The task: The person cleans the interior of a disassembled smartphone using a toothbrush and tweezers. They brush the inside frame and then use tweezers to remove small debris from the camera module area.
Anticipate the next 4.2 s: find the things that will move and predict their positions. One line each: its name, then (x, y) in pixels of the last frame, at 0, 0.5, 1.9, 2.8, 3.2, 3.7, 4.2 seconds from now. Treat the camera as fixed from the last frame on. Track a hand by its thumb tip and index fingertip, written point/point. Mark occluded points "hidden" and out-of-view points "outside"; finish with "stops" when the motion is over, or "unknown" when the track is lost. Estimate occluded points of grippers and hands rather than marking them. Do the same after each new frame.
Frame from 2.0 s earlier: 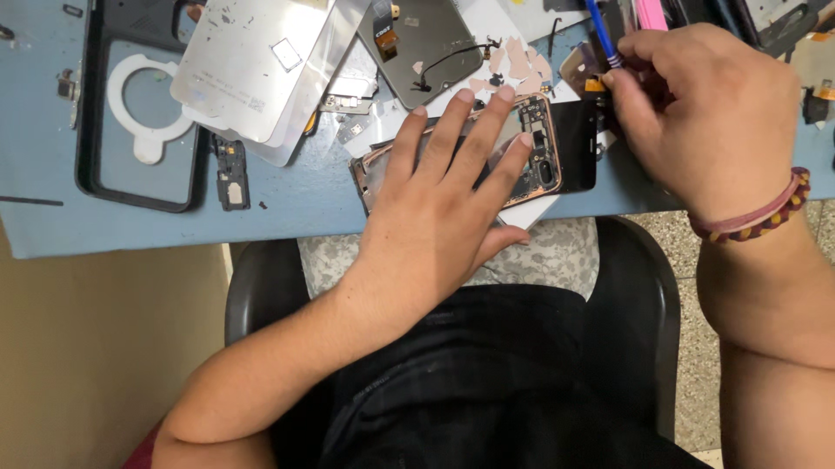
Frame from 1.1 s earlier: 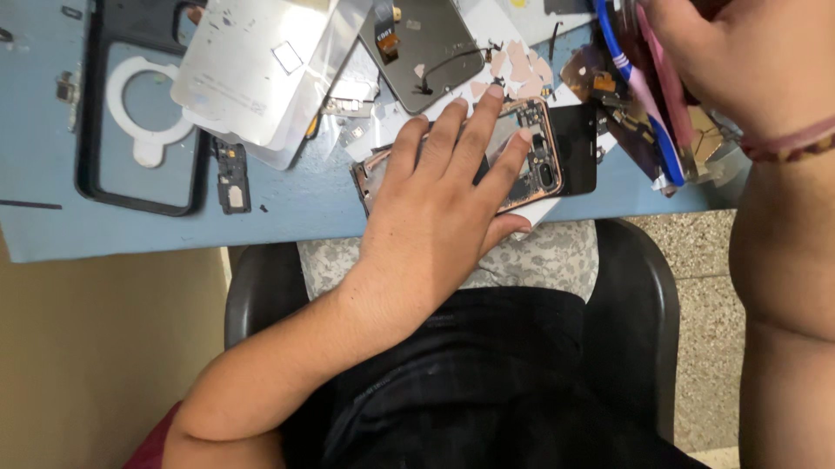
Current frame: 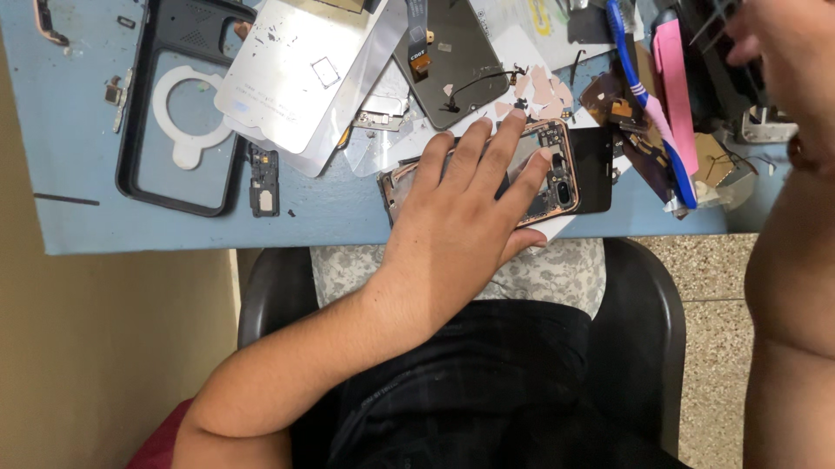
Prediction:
metal tweezers: (715, 22) (691, 200) (588, 198) (617, 224) (645, 203) (663, 189) (684, 103)
right hand: (735, 8)/(734, 17) (657, 201)/(683, 188) (574, 210)/(599, 217) (586, 200)/(623, 210) (605, 203)/(631, 182) (604, 179)/(626, 166) (638, 104)/(653, 103)

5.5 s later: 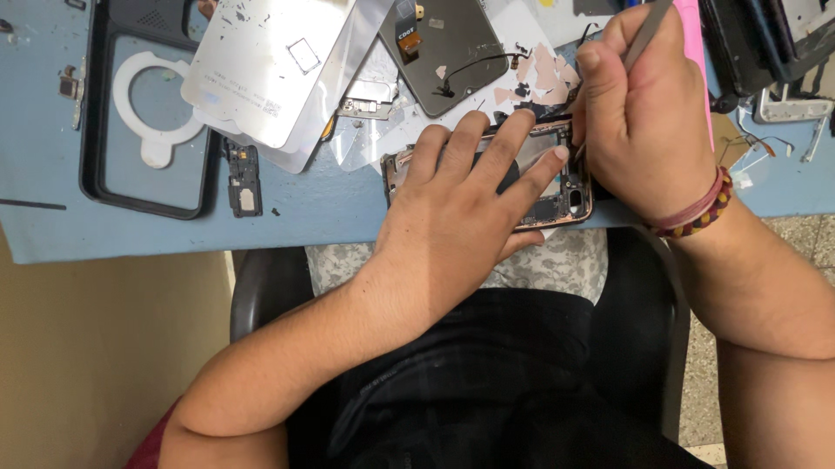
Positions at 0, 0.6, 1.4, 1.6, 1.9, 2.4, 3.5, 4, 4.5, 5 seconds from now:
metal tweezers: (634, 52) (654, 67) (695, 215) (696, 214) (698, 208) (703, 189) (701, 196) (710, 158) (703, 143) (701, 145)
right hand: (590, 44)/(607, 50) (591, 71)/(612, 69) (624, 190)/(660, 188) (619, 186)/(655, 188) (622, 181)/(660, 181) (620, 174)/(653, 178) (635, 180)/(676, 172) (663, 158)/(699, 134) (644, 148)/(696, 117) (634, 154)/(689, 116)

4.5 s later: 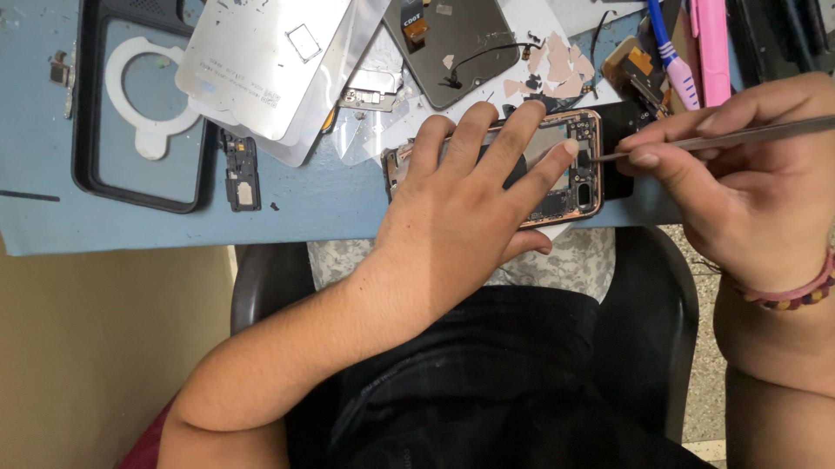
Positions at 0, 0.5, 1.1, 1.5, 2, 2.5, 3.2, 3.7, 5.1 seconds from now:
metal tweezers: (724, 139) (723, 142) (696, 106) (678, 83) (719, 117) (706, 121) (702, 100) (581, 59) hidden
right hand: (660, 143)/(718, 111) (650, 150)/(711, 110) (592, 172)/(619, 138) (626, 131)/(634, 104) (654, 135)/(673, 115) (618, 153)/(632, 124) (618, 144)/(634, 122) (573, 132)/(591, 91) (751, 370)/(751, 372)

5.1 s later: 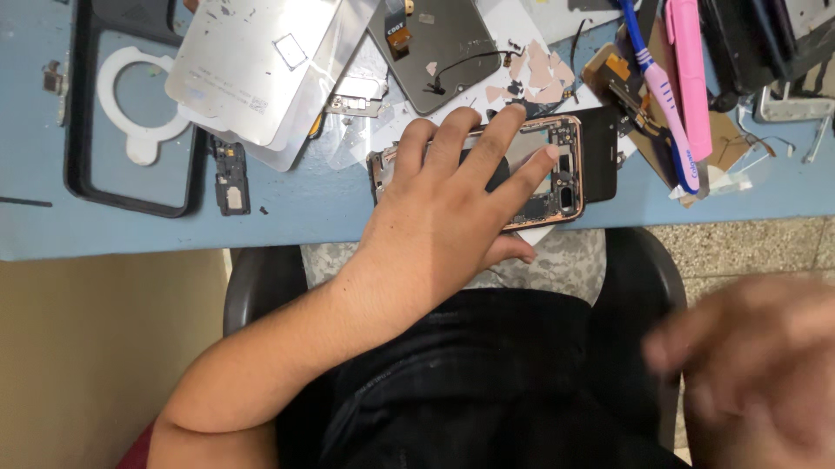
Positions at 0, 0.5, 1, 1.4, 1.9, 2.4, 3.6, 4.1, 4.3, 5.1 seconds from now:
metal tweezers: hidden hidden hidden hidden hidden hidden (675, 212) (650, 211) (624, 213) (602, 207)
left hand: (525, 258)/(546, 150) (494, 226)/(544, 150) (484, 206)/(545, 150) (484, 206)/(545, 150) (484, 207)/(545, 152) (489, 207)/(546, 154) (504, 260)/(519, 156) (465, 251)/(456, 169) (463, 244)/(462, 174) (467, 244)/(459, 177)
right hand: (736, 372)/(737, 374) outside outside outside outside outside/(691, 461) (615, 199)/(654, 198) (591, 190)/(627, 193) (568, 191)/(602, 194) (548, 190)/(581, 192)

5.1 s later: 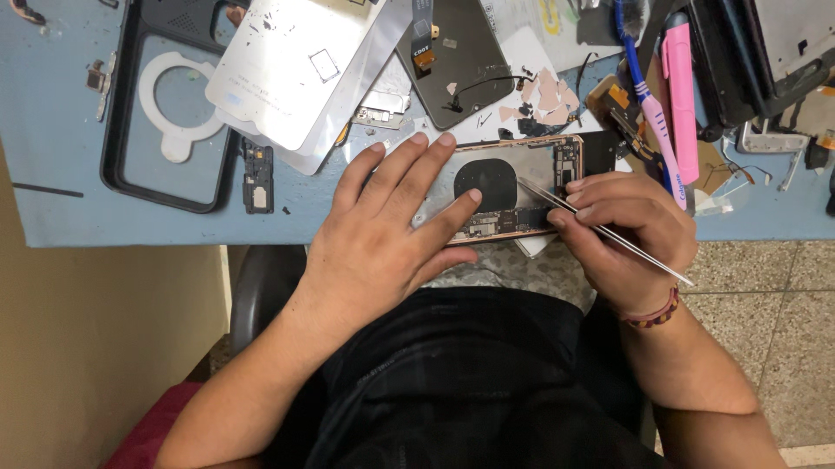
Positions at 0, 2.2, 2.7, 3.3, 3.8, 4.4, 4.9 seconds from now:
metal tweezers: (605, 231) hidden hidden (441, 400) (653, 253) (617, 237) (599, 244)
right hand: (554, 212)/(587, 216) outside outside (493, 412)/(477, 390) (629, 257)/(674, 238) (571, 208)/(602, 221) (556, 215)/(579, 219)

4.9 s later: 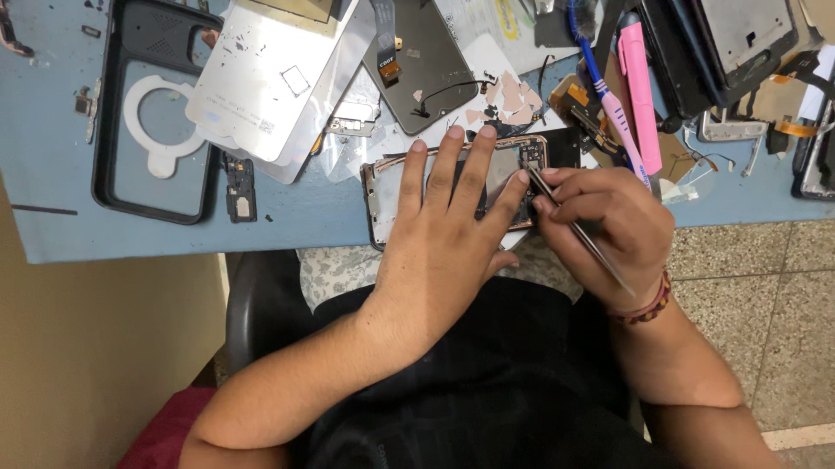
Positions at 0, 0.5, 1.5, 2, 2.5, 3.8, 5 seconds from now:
metal tweezers: (581, 233) (573, 234) (591, 202) (596, 207) (589, 212) (576, 223) (587, 213)
left hand: (512, 266)/(522, 173) (512, 264)/(518, 172) (512, 263)/(511, 167) (522, 274)/(502, 163) (530, 279)/(496, 165) (526, 273)/(495, 155) (525, 272)/(495, 153)
right hand: (537, 206)/(559, 209) (531, 205)/(551, 210) (550, 183)/(578, 191) (554, 182)/(581, 192) (542, 189)/(570, 199) (536, 197)/(561, 208) (548, 187)/(577, 200)

